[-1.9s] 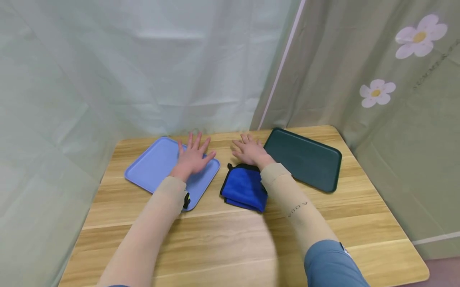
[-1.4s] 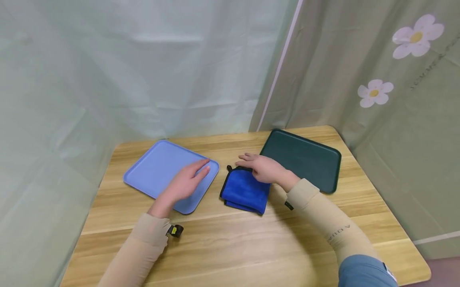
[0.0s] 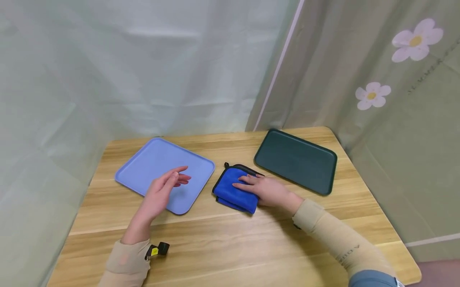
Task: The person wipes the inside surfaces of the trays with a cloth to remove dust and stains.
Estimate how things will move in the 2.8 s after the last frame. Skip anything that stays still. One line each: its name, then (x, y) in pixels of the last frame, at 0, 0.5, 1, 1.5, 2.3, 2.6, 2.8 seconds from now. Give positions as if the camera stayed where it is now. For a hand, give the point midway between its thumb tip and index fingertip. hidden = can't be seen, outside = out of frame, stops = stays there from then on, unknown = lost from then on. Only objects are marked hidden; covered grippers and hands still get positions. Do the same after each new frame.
blue cloth with black trim: (238, 188) (238, 188) (236, 186) (236, 176) (246, 152) stops
left hand: (174, 171) (175, 171) (173, 171) (167, 169) (163, 168) (145, 177) (129, 187)
right hand: (233, 193) (232, 193) (235, 190) (236, 174) (247, 154) stops

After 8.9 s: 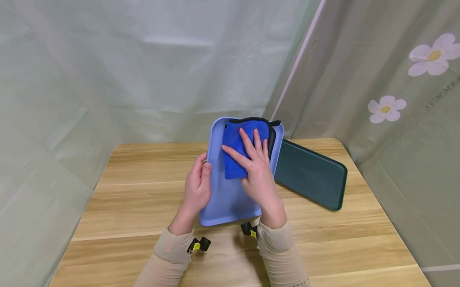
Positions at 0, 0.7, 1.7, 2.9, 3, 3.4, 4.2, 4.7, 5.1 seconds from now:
blue cloth with black trim: (248, 149) (257, 146) (247, 149) (232, 154) (233, 154) (233, 154) (235, 154) (239, 152) (243, 151)
left hand: (203, 158) (200, 159) (199, 159) (199, 158) (200, 158) (200, 158) (198, 158) (195, 157) (192, 157)
right hand: (227, 157) (239, 149) (231, 156) (218, 164) (218, 164) (217, 163) (221, 163) (225, 160) (229, 159)

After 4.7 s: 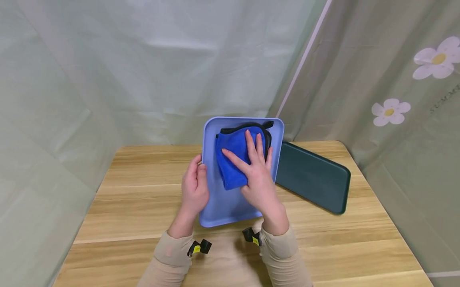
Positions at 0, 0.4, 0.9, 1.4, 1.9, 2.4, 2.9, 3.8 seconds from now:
blue cloth with black trim: (242, 155) (246, 155) (249, 153) (249, 154) (245, 155) (238, 157) (230, 161) (228, 162)
right hand: (227, 164) (231, 163) (235, 162) (232, 160) (231, 163) (226, 167) (218, 173) (217, 173)

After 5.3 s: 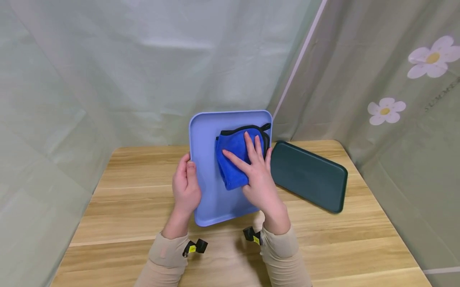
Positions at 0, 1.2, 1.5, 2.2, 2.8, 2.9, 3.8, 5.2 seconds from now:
blue cloth with black trim: (242, 156) (227, 162) (222, 165) (220, 167) (226, 165) (228, 164) (236, 161) (217, 170)
left hand: (185, 158) (184, 157) (184, 157) (184, 157) (181, 156) (180, 156) stops
right hand: (231, 166) (216, 174) (210, 176) (209, 178) (215, 176) (217, 176) (225, 172) (205, 183)

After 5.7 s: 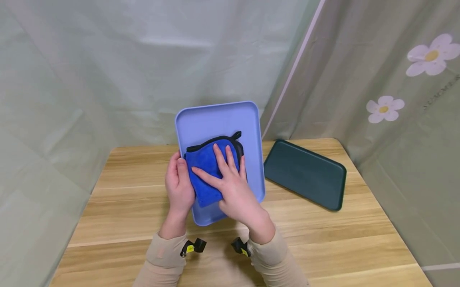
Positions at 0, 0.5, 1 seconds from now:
blue cloth with black trim: (215, 170) (220, 168) (226, 166)

